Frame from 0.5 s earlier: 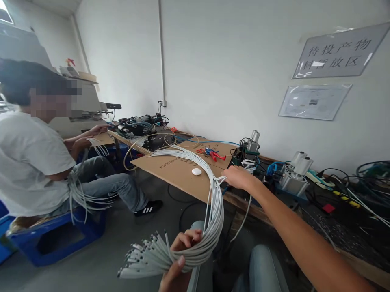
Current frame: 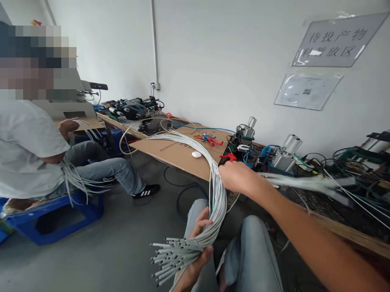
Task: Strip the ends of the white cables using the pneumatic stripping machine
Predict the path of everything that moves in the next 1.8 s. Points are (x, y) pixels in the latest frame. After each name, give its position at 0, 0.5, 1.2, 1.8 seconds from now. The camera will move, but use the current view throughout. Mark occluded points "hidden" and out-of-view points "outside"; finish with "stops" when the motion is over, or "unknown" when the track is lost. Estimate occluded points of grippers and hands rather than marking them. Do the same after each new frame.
bundle of white cables: (216, 182) (221, 185) (227, 177) (227, 171)

